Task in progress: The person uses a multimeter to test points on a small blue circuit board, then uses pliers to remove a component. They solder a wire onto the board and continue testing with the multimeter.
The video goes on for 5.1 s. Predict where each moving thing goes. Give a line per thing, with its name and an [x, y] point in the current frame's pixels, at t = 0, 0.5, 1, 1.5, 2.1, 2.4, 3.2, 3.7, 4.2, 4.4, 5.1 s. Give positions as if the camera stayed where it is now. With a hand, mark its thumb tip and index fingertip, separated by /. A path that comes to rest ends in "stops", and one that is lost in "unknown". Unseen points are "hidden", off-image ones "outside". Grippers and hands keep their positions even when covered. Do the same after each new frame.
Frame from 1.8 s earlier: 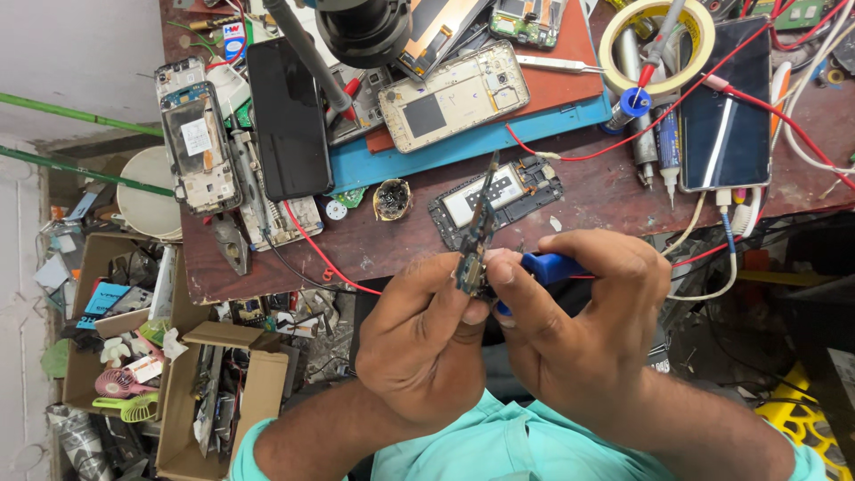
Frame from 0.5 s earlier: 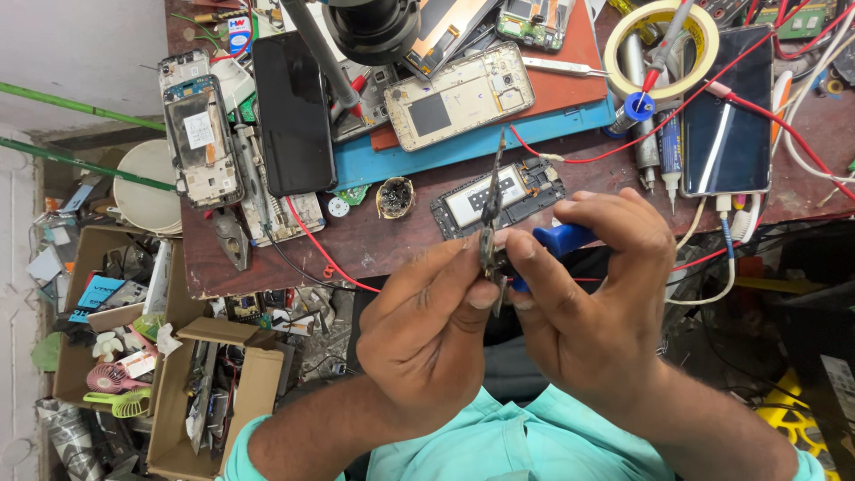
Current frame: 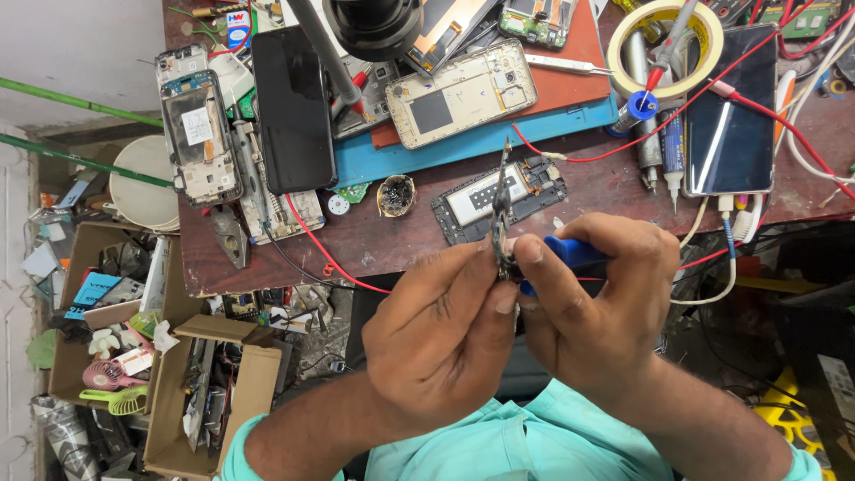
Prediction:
blue phone circuit board: [502, 230] [512, 227] [535, 246] [516, 223] [513, 211] [511, 214] [573, 280] [593, 298] [600, 303] [602, 305] [462, 231]
blue-handled cutting pliers: [558, 257] [555, 263] [597, 271] [586, 243] [570, 235] [565, 241] [693, 168] [664, 174] [690, 148] [690, 152] [603, 139]
left hand: [505, 285]/[491, 242] [500, 270]/[496, 222] [500, 274]/[519, 236] [490, 254]/[510, 211] [505, 263]/[509, 213] [505, 256]/[503, 212] [534, 318]/[554, 318] [563, 339]/[588, 315] [572, 345]/[599, 306] [568, 350]/[595, 312] [433, 254]/[427, 185]
right hand: [516, 279]/[524, 239] [547, 269]/[545, 206] [617, 273]/[636, 213] [570, 258]/[611, 213] [531, 255]/[574, 237] [528, 262]/[571, 241] [723, 166]/[749, 146] [643, 180]/[662, 148] [651, 178]/[634, 121] [643, 178]/[627, 119] [581, 156]/[579, 112]

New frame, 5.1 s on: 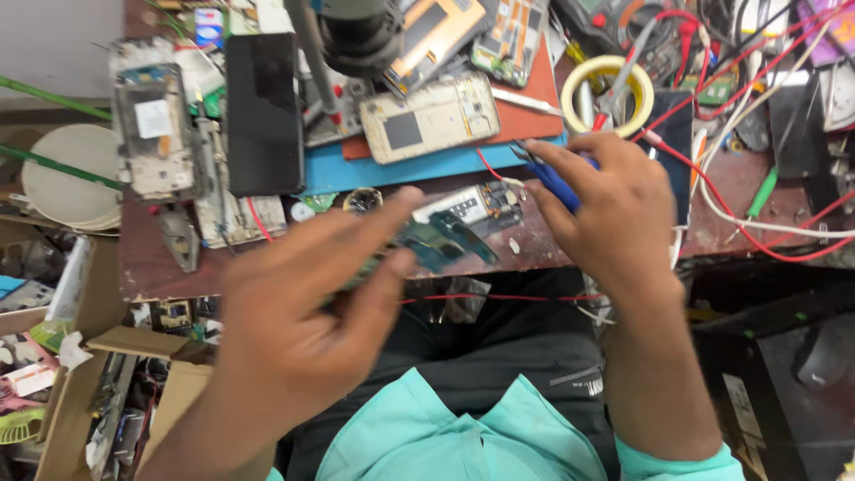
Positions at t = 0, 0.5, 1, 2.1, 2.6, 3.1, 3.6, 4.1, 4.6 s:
blue phone circuit board: [434, 246] [412, 291] [435, 262] [525, 236] stops
blue-handled cutting pliers: [552, 174] [512, 85] stops
small round flux tin: [362, 202] [362, 202] [362, 202] [362, 202] [386, 191] [382, 215] [487, 206] [509, 219] [504, 219]
grey soldering iron: hidden hidden hidden hidden hidden hidden [648, 237] [617, 271] [595, 280]
black phone midframe with silver plate: [468, 211] [447, 221] [443, 196] [432, 195] stops
left hand: [402, 267]/[401, 202] [378, 293]/[385, 277] [402, 269]/[413, 233] [369, 172]/[352, 151] [396, 210]/[383, 175] [397, 217]/[373, 193] [488, 220]/[479, 183] [497, 246]/[506, 199] [490, 242]/[499, 207]
right hand: [533, 187]/[533, 148] [478, 212]/[487, 200] [451, 223]/[459, 214] [567, 125]/[569, 110] unknown

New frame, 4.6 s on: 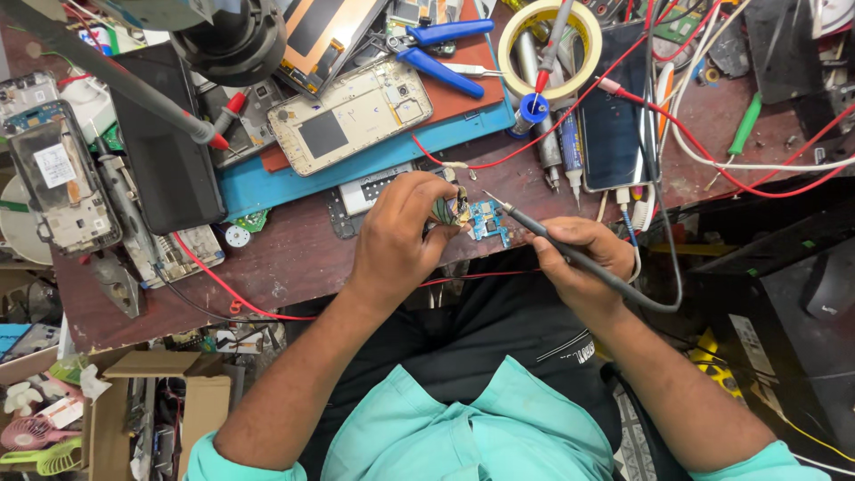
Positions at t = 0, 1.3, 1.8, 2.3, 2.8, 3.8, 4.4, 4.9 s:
grey soldering iron: [572, 251] [549, 263] [568, 264] [574, 267] [591, 219] [590, 224] stops
right hand: [541, 240]/[553, 231] [517, 252]/[532, 243] [526, 246]/[545, 243] [529, 246]/[550, 243] [538, 209]/[553, 206] [511, 215]/[554, 203] [519, 209]/[564, 203] [515, 219]/[561, 205]

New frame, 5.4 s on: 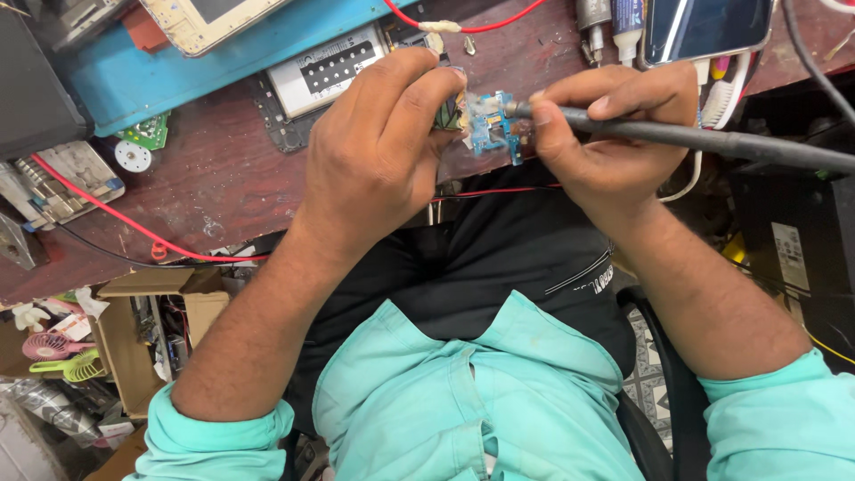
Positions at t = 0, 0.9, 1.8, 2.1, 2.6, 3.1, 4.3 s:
left hand: [439, 127]/[444, 84] [423, 134]/[448, 88] [426, 133]/[442, 88] [427, 135]/[446, 87] [430, 130]/[449, 88] [434, 132]/[450, 94] [437, 137]/[445, 102]
right hand: [541, 103]/[613, 94] [537, 105]/[608, 97] [542, 100]/[610, 94] [543, 102]/[612, 96] [553, 98]/[623, 96] stops

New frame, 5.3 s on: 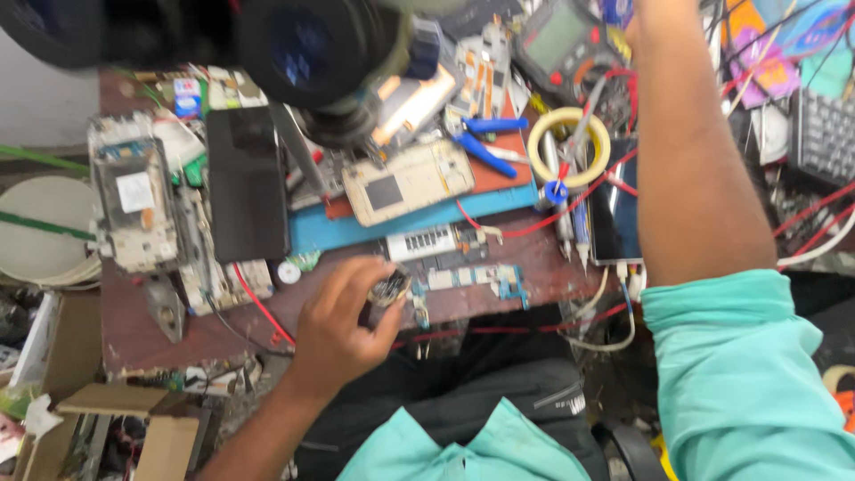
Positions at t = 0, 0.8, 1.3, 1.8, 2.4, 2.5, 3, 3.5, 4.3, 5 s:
small round flux tin: [389, 287] [345, 272] [339, 269] stops
grey and red multimeter probe: [583, 127] [583, 127] [583, 127] [583, 127] [574, 131] [565, 122] [704, 229] [591, 330] [602, 311] [596, 314]
red wire with taped joint: [550, 220] [550, 220] [550, 220] [553, 221] [524, 248] [524, 247] [550, 233] [557, 253] [549, 249] [558, 260]
left hand: [396, 302]/[385, 266] [362, 284]/[337, 254] [365, 293]/[360, 273] [414, 292]/[409, 278] [440, 275]/[461, 256] [432, 277]/[455, 257] [453, 261]/[461, 247] [450, 279]/[452, 271] [454, 283]/[455, 276] [451, 293]/[465, 290]

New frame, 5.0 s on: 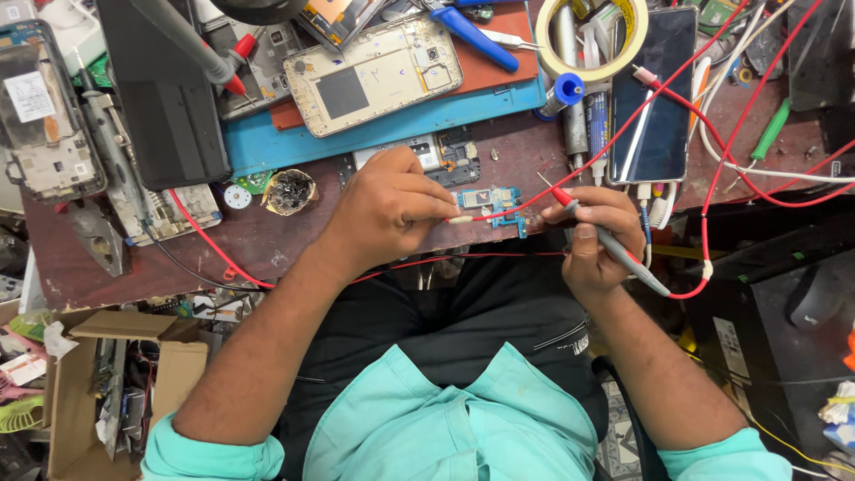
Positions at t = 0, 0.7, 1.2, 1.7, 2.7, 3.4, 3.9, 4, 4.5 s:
blue phone circuit board: [490, 203] [490, 203] [490, 203] [490, 203] [475, 199] [496, 219] [499, 223] [502, 221] [505, 215]
grey and red multimeter probe: [608, 242] [615, 229] [628, 220] [635, 219] [571, 258] [589, 261] [559, 260] [557, 263] [589, 265]
red wire with taped joint: [568, 178] [582, 170] [580, 169] [582, 169] [584, 163] [604, 173] [612, 180] [615, 181] [601, 187]
left hand: [437, 218]/[452, 214] [449, 215]/[452, 202] [447, 212]/[452, 200] [446, 204]/[443, 190] [442, 186]/[442, 175] [454, 207]/[461, 189] [476, 230]/[479, 215] [477, 235]/[480, 220] [459, 237]/[469, 228]
right hand: [582, 220]/[584, 209] [550, 216]/[556, 205] [554, 213]/[568, 207] [566, 212]/[568, 203] [513, 234]/[539, 214] [547, 235]/[560, 230] [533, 239]/[533, 237] [533, 240]/[533, 238] [545, 231]/[564, 228]

